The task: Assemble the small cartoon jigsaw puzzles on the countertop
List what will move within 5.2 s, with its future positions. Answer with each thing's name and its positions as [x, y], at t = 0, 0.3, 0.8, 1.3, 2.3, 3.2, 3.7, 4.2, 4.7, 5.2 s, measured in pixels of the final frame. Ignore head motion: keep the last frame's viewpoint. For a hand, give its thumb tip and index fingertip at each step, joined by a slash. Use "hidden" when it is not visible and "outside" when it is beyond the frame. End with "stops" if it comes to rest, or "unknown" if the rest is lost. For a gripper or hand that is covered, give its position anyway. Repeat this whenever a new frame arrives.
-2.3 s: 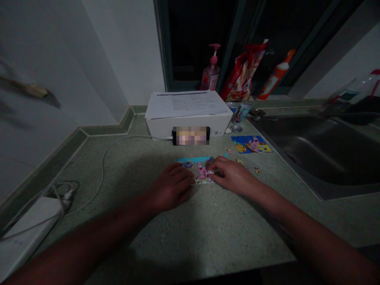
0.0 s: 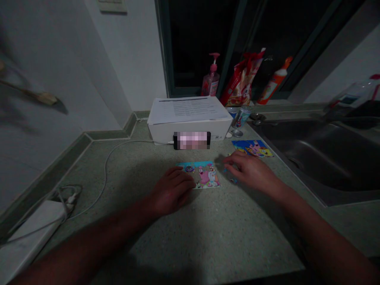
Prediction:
yellow and white puzzle piece: hidden hidden [257, 175] [247, 175] [225, 171] [198, 185] [198, 189] [198, 190] [197, 191] [197, 194]
left hand: [188, 188]/[195, 187] [188, 188]/[195, 188] [188, 188]/[195, 188] [189, 187]/[194, 189] [190, 187]/[195, 188] [192, 187]/[195, 187] [193, 190]/[195, 190] [194, 193]/[198, 193] stops
right hand: [227, 165]/[222, 166] [239, 160]/[235, 162] [255, 168]/[252, 172] [250, 181]/[251, 183] [226, 172]/[228, 170] [198, 187]/[201, 185] [196, 192]/[203, 188] [197, 190]/[202, 188] [197, 194]/[201, 190] [199, 196]/[202, 194]

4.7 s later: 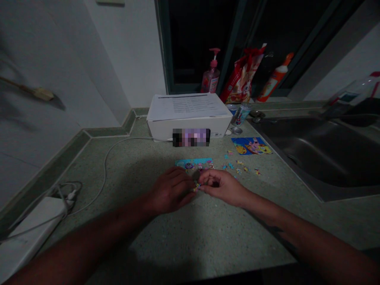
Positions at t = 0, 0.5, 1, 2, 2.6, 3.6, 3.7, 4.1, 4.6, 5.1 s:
yellow and white puzzle piece: [197, 188] [197, 190] [198, 194] [198, 194] [199, 188] [199, 182] [202, 179] [203, 176] [200, 183] [196, 187]
left hand: [194, 192]/[196, 189] [193, 192]/[197, 192] [194, 194]/[198, 196] [193, 193]/[196, 196] [192, 188]/[193, 190] [189, 184]/[192, 185] [190, 185]/[193, 185] [189, 184]/[192, 185] [193, 185]/[197, 182] [195, 189]/[196, 189]
right hand: [197, 190]/[200, 186] [198, 192]/[201, 191] [199, 198]/[203, 195] [201, 198]/[203, 196] [200, 193]/[201, 187] [204, 185]/[203, 183] [205, 183]/[204, 181] [206, 180]/[205, 177] [202, 186]/[200, 184] [202, 189]/[198, 186]

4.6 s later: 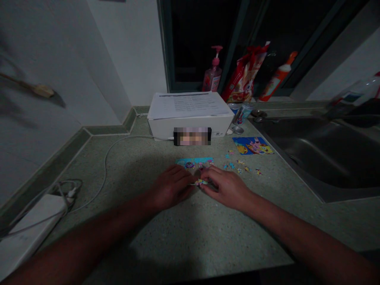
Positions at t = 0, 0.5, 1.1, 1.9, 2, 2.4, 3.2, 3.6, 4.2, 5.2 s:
yellow and white puzzle piece: [200, 182] [197, 186] [197, 187] [197, 186] [197, 185] [198, 186] [193, 177] [195, 179] [195, 180] [199, 172]
left hand: [193, 184]/[197, 182] [195, 188]/[197, 188] [195, 190]/[195, 189] [195, 191]/[197, 193] [194, 190]/[198, 193] [192, 190]/[198, 194] [190, 179]/[191, 181] [192, 181]/[192, 183] [192, 182]/[192, 184] [193, 188]/[196, 187]
right hand: [203, 185]/[201, 183] [202, 188]/[199, 186] [199, 186]/[202, 188] [199, 188]/[203, 190] [199, 188]/[203, 190] [198, 187]/[204, 191] [206, 175]/[204, 176] [200, 182]/[196, 177] [199, 184]/[195, 178] [204, 173]/[200, 170]

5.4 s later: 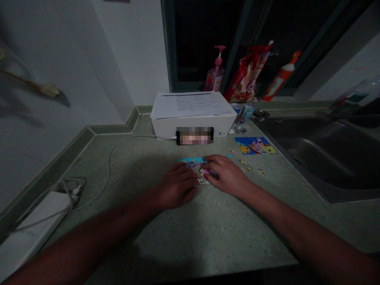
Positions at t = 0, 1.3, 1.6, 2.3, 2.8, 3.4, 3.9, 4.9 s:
yellow and white puzzle piece: [202, 172] [201, 172] [199, 174] [199, 172] [197, 177] [197, 177] [196, 179] [197, 181]
left hand: [196, 188]/[199, 187] [197, 189]/[201, 189] [196, 189]/[199, 189] [192, 181]/[197, 181] [197, 180]/[197, 175] [193, 180]/[197, 176] [193, 178]/[195, 178] [192, 184]/[198, 182]
right hand: [205, 172]/[202, 170] [205, 172]/[201, 171] [203, 175]/[199, 173] [204, 174]/[199, 171] [200, 181]/[195, 178] [199, 179]/[198, 176] [200, 180]/[197, 179] [202, 183]/[199, 185]

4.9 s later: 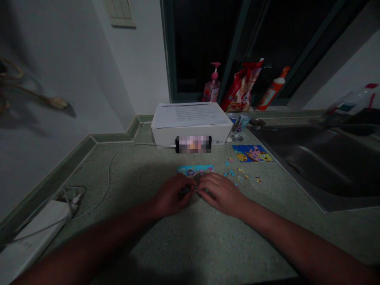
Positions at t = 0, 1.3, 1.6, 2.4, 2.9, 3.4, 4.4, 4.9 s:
yellow patterned puzzle piece: [230, 159] [231, 158] [231, 158] [232, 158] [230, 159] [200, 181] [196, 181] hidden
left hand: [191, 193]/[196, 190] [190, 191]/[196, 188] [190, 191]/[196, 188] [190, 191]/[196, 188] [190, 190]/[196, 188] [194, 187]/[197, 186] [193, 184]/[197, 185] [196, 183]/[198, 187]
right hand: [200, 191]/[197, 194] [232, 159]/[230, 160] [236, 159]/[230, 158] [232, 161]/[232, 161] [235, 160]/[232, 160] [201, 183]/[201, 183] [208, 177]/[206, 180] [209, 180]/[205, 184]

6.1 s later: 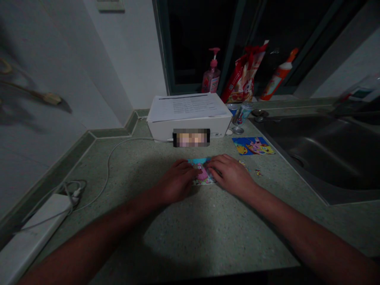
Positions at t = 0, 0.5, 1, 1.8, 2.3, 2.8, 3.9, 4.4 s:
left hand: [189, 180]/[204, 177] [191, 180]/[198, 181] [188, 181]/[197, 182] [190, 182]/[201, 180] [175, 166]/[182, 164] [166, 171]/[173, 169] stops
right hand: [210, 168]/[205, 171] [213, 166]/[209, 168] [212, 168]/[207, 169] [213, 167]/[207, 169] [225, 157]/[221, 158] [235, 157]/[233, 161] [235, 155]/[230, 154] [230, 158]/[227, 157]

